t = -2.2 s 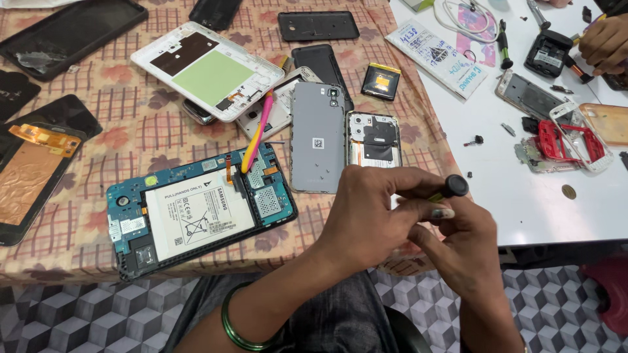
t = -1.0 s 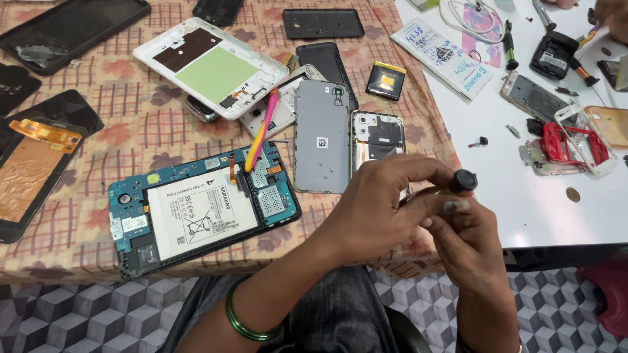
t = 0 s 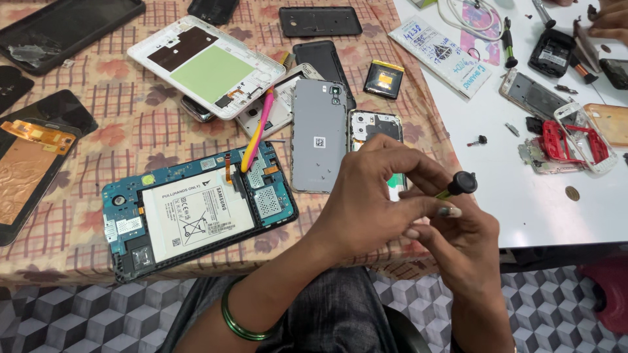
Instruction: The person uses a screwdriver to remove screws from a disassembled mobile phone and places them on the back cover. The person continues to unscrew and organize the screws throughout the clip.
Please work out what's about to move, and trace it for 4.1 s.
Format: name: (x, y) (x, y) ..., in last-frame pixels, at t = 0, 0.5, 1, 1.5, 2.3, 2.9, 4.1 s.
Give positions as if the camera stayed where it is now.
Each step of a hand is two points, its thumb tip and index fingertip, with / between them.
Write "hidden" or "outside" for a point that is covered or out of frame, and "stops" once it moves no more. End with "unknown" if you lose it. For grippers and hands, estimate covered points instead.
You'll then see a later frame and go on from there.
black and green screwdriver: (441, 196) (436, 195) (444, 209) (463, 210) (484, 236) (419, 185) (468, 200)
left hand: (442, 207)/(446, 179) (432, 198)/(454, 171) (465, 237)/(443, 199) (447, 207)/(468, 194) (473, 244)/(475, 231) (294, 149)/(295, 128) (301, 175)/(316, 132)
right hand: (412, 226)/(415, 202) (429, 215)/(424, 201) (423, 221)/(420, 212) (428, 223)/(428, 215) (428, 237)/(443, 204) (383, 185)/(382, 171) (435, 199)/(428, 195)

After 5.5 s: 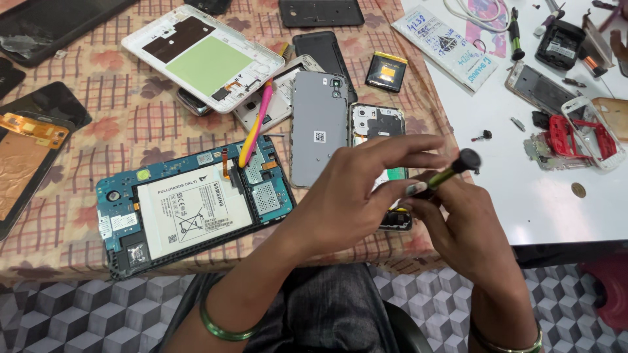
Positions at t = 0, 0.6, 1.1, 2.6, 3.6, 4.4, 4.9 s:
black and green screwdriver: (438, 179) (434, 173) (440, 164) (442, 174) (445, 179) (473, 187) (382, 157)
tiny screw: hidden hidden hidden hidden hidden (391, 209) (322, 143)
left hand: (406, 188)/(437, 143) (445, 179)/(444, 156) (449, 173)/(460, 151) (442, 179)/(466, 162) (449, 180)/(464, 161) (359, 149)/(345, 126) (299, 158)/(316, 113)
right hand: (413, 204)/(414, 190) (405, 200)/(408, 188) (421, 196)/(419, 182) (422, 196)/(420, 184) (422, 204)/(419, 182) (455, 179)/(454, 177) (370, 164)/(369, 145)

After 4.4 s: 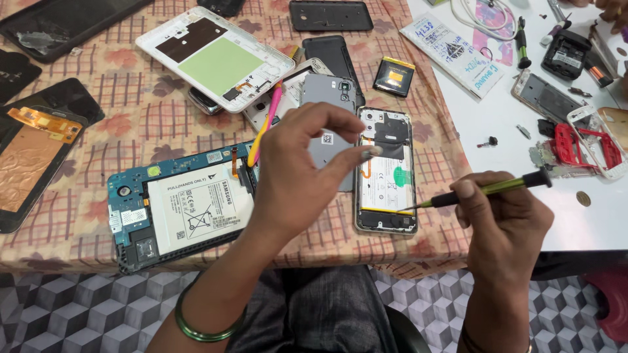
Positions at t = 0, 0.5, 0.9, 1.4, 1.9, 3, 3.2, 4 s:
black and green screwdriver: (481, 191) (391, 159) (388, 163) (514, 192) (506, 212) (474, 189) (476, 187) (476, 182)
tiny screw: (398, 211) (332, 144) (334, 145) hidden hidden hidden hidden hidden
left hand: (371, 151)/(358, 128) (310, 159)/(328, 114) (311, 171)/(326, 121) (307, 164)/(318, 116) (399, 204)/(410, 188) (462, 191)/(488, 169) (470, 189)/(488, 170) (476, 184)/(495, 173)
right hand: (464, 183)/(462, 180) (380, 166)/(379, 148) (379, 171)/(375, 150) (505, 186)/(492, 182) (504, 213)/(487, 202) (457, 201)/(448, 205) (460, 199)/(448, 204) (462, 200)/(450, 190)

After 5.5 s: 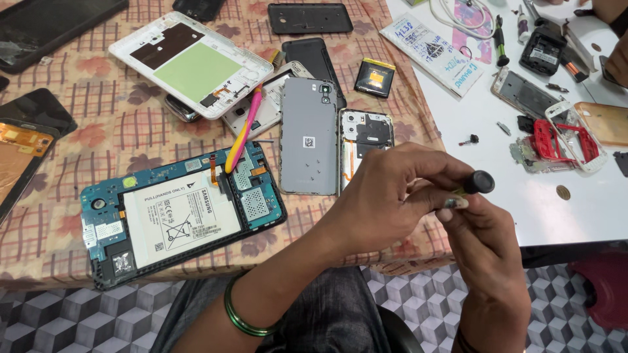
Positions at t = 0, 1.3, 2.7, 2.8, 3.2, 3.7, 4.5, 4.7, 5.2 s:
black and green screwdriver: (456, 191) (414, 179) (486, 224) (487, 224) (476, 223) (432, 209) (446, 197) (444, 188) (454, 200)
left hand: (454, 197)/(468, 175) (285, 146)/(297, 121) (361, 210)/(365, 192) (370, 217)/(373, 200) (364, 216)/(366, 199) (410, 215)/(426, 177) (458, 209)/(447, 191) (448, 200)/(458, 189) (472, 221)/(454, 196)
right hand: (441, 211)/(433, 199) (391, 181)/(389, 166) (441, 230)/(440, 225) (439, 227)/(439, 223) (432, 223)/(431, 216) (417, 226)/(417, 214) (431, 213)/(425, 210) (428, 213)/(423, 208) (446, 221)/(450, 190)

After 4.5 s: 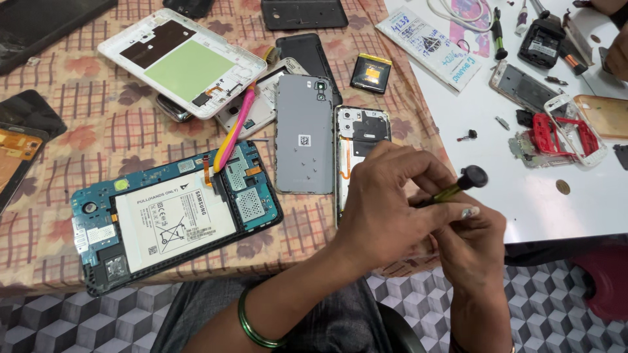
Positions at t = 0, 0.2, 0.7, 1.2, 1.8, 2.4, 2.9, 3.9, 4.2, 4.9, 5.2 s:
black and green screwdriver: (444, 195) (442, 186) (452, 198) (442, 188) (444, 190) (464, 204) (482, 211) (355, 183) (448, 154) (434, 143) (428, 115)
tiny screw: hidden hidden hidden hidden hidden hidden (403, 225) (291, 163) hidden hidden hidden
left hand: (456, 208)/(445, 190) (447, 199)/(457, 187) (471, 220)/(453, 195) (441, 200)/(459, 181) (445, 197)/(453, 175) (466, 223)/(464, 189) (380, 171)/(374, 140) (273, 181)/(277, 130) (270, 181)/(278, 134) (359, 248)/(328, 223) (363, 248)/(333, 223)
right hand: (429, 211)/(424, 208) (427, 212)/(421, 206) (445, 219)/(448, 188) (434, 205)/(430, 216) (437, 215)/(435, 197) (443, 214)/(445, 205) (470, 204)/(461, 200) (342, 189)/(336, 170) (437, 148)/(430, 140) (425, 140)/(409, 137) (416, 116)/(403, 117)

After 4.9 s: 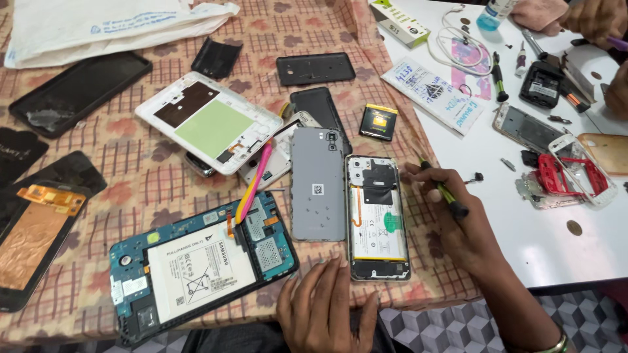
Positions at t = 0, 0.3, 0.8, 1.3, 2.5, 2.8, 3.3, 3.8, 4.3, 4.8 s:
black and green screwdriver: (441, 188) (433, 160) (427, 157) (445, 155) (501, 256) (469, 285) (479, 286) (459, 288) (454, 286) (510, 274)
opened phone with exposed white battery: (378, 218) (378, 218) (378, 218) (385, 216) (412, 223) (404, 226) (402, 230) (394, 222) stops
left hand: (373, 292)/(341, 267) (377, 290)/(346, 265) (378, 292)/(350, 266) (384, 291)/(353, 265) (336, 202)/(376, 179) (356, 185)/(397, 180) (390, 182)/(402, 184) (394, 187)/(410, 183) (385, 189)/(406, 176) (359, 304)/(354, 278)
right hand: (432, 186)/(416, 181) (422, 162)/(410, 161) (422, 155)/(404, 157) (417, 168)/(430, 152) (467, 259)/(487, 256) (422, 297)/(453, 292) (427, 288)/(455, 282) (409, 286)/(438, 290) (410, 285)/(436, 280) (503, 268)/(485, 239)

